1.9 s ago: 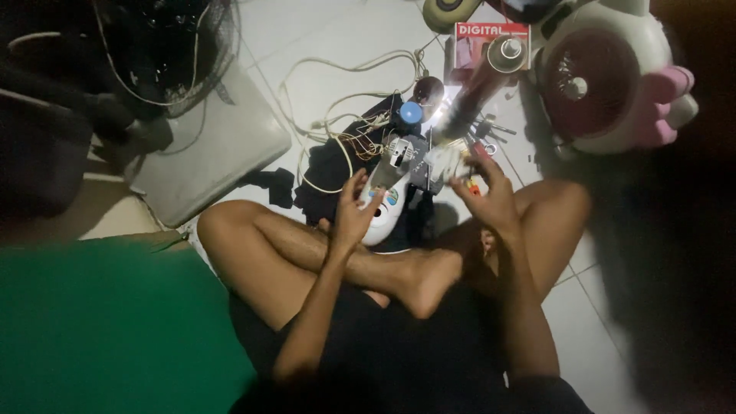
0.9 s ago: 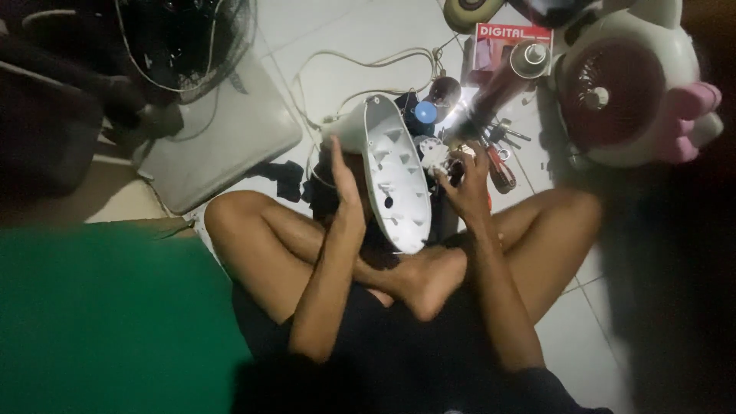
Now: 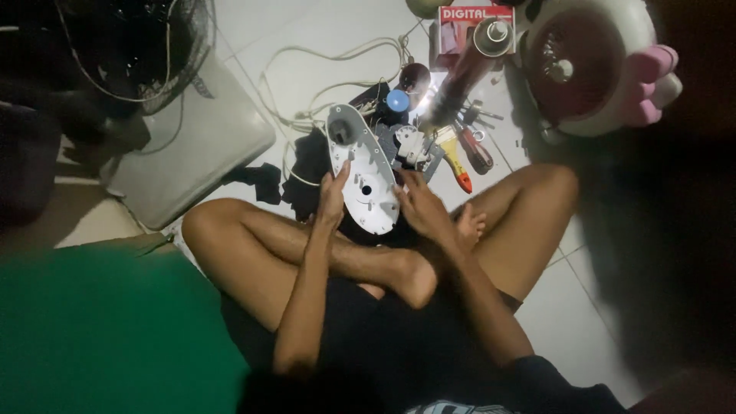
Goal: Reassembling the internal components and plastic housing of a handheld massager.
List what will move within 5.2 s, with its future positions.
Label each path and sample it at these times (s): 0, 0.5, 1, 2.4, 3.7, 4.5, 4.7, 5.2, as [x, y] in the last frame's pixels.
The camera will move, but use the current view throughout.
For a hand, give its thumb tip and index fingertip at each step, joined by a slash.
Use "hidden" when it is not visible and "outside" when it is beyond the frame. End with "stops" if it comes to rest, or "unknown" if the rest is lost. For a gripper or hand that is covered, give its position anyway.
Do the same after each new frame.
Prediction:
white plastic massager housing: [361, 170] [370, 184] [367, 187] [306, 186] stops
dark blue wiping cloth: hidden hidden hidden [416, 190] [395, 229] [415, 210] [423, 208] [400, 221]
black strip of cloth: [255, 181] [255, 181] [255, 181] [255, 181] [255, 181] [194, 163] [174, 153] [182, 163]
left hand: [352, 160]/[350, 160] [364, 186]/[333, 163] [339, 197]/[344, 180] [385, 215]/[391, 198] [286, 165]/[285, 159] [153, 137]/[161, 148] [161, 135]/[162, 141] [350, 147]/[392, 115]
right hand: [403, 185]/[409, 174] [442, 173]/[444, 161] [412, 221]/[415, 216] [451, 178]/[448, 169] [398, 213]/[402, 208] [405, 197]/[407, 205] [402, 198]/[411, 217] [377, 212]/[385, 205]

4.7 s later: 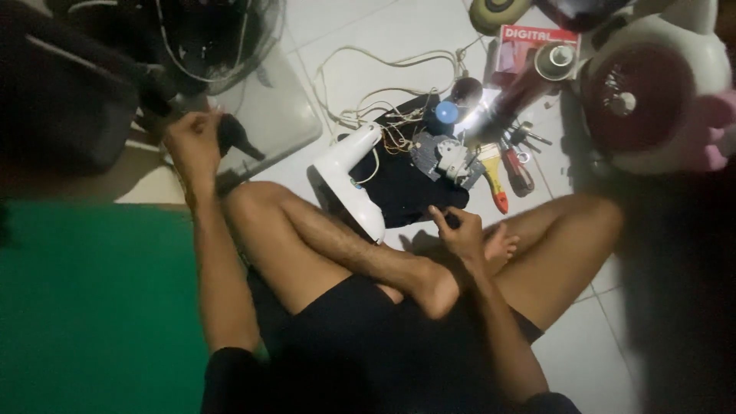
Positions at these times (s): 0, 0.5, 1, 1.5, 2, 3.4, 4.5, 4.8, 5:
dark blue wiping cloth: [452, 220] [427, 227] [431, 196] [438, 194] [457, 230] [410, 208] [441, 189] stops
left hand: [217, 117]/[217, 123] [390, 150]/[435, 124] [362, 166]/[417, 141] [410, 199]/[415, 187] [448, 232]/[461, 224] [418, 227]/[412, 199] [413, 180]/[422, 171] [406, 192]/[416, 183] [405, 195]/[404, 192]
right hand: [432, 207]/[439, 228] [408, 216]/[417, 210] [397, 200]/[412, 204] [427, 188]/[431, 173] [479, 157]/[456, 119] [425, 215]/[421, 198] [468, 194]/[475, 169] [481, 193]/[478, 186] [476, 198]/[474, 190]

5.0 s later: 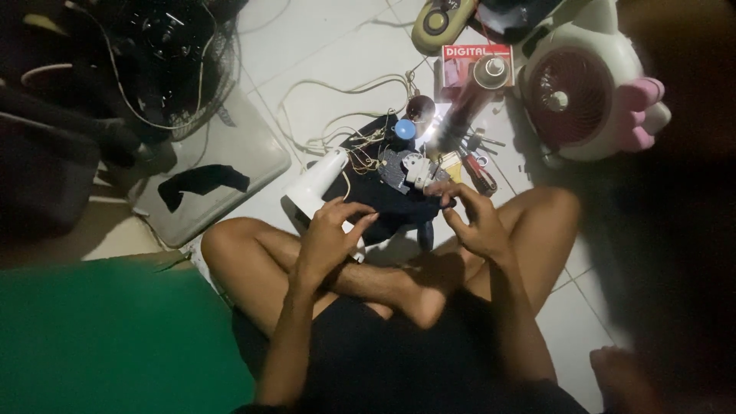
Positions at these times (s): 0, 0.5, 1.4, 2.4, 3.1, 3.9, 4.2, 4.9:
white plastic massager housing: [313, 191] [321, 200] [378, 198] [378, 174] [372, 166] [370, 173] [376, 167] [373, 177]
dark blue wiping cloth: [404, 210] [413, 212] [423, 210] [428, 190] [390, 174] [388, 161] [372, 172] [373, 211]
left hand: [370, 216]/[370, 214] [319, 207]/[304, 199] [380, 211]/[376, 196] [365, 184]/[359, 171] [364, 183]/[360, 171] [364, 185]/[360, 174] [363, 188]/[357, 178] [357, 184]/[354, 176]
right hand: [437, 210]/[434, 203] [369, 249]/[374, 222] [405, 234]/[411, 220] [422, 192]/[430, 168] [387, 202]/[383, 173] [380, 153]/[386, 144] [367, 203]/[363, 183] [386, 223]/[384, 225]

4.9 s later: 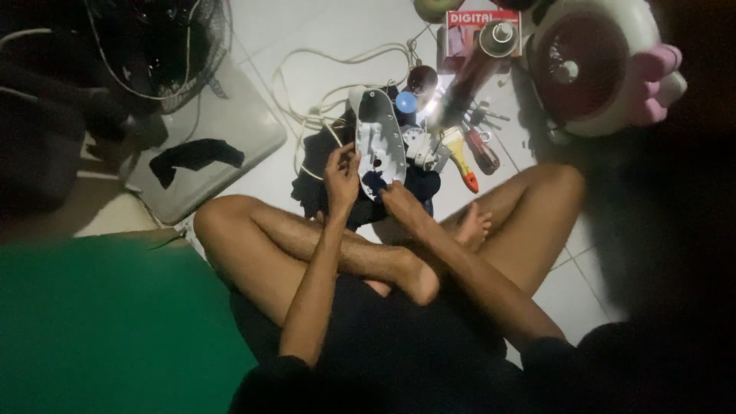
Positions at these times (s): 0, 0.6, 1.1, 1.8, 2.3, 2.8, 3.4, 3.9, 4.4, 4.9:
dark blue wiping cloth: [375, 182] [382, 158] [382, 180] [365, 139] [368, 157] [390, 129] [374, 119] [369, 114] [369, 111] [362, 117]
right hand: [389, 194]/[386, 196] [393, 172]/[394, 160] [381, 195]/[379, 191] [369, 170]/[370, 136] [372, 187]/[366, 178] [389, 136]/[391, 117] [385, 142]/[369, 123] [369, 142]/[361, 128] [360, 124]/[358, 117] [363, 130]/[360, 103]

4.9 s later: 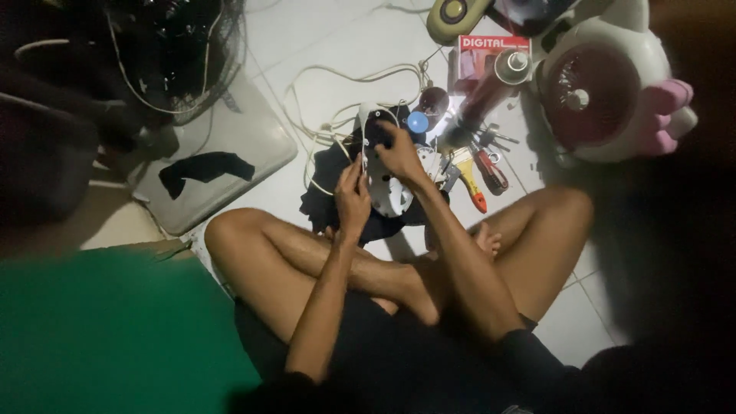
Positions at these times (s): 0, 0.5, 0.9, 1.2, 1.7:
white plastic massager housing: [383, 161] [383, 154] [382, 164] [386, 156] [399, 163]
dark blue wiping cloth: [378, 135] [366, 150] [388, 159] [371, 162] [420, 158]
left hand: [364, 175]/[363, 152] [363, 181]/[363, 158] [362, 172]/[358, 161] [361, 176]/[359, 166] [378, 178]/[366, 168]
right hand: [379, 147]/[378, 120] [375, 167]/[365, 135] [383, 170]/[387, 154] [373, 179]/[369, 160] [426, 157]/[427, 140]

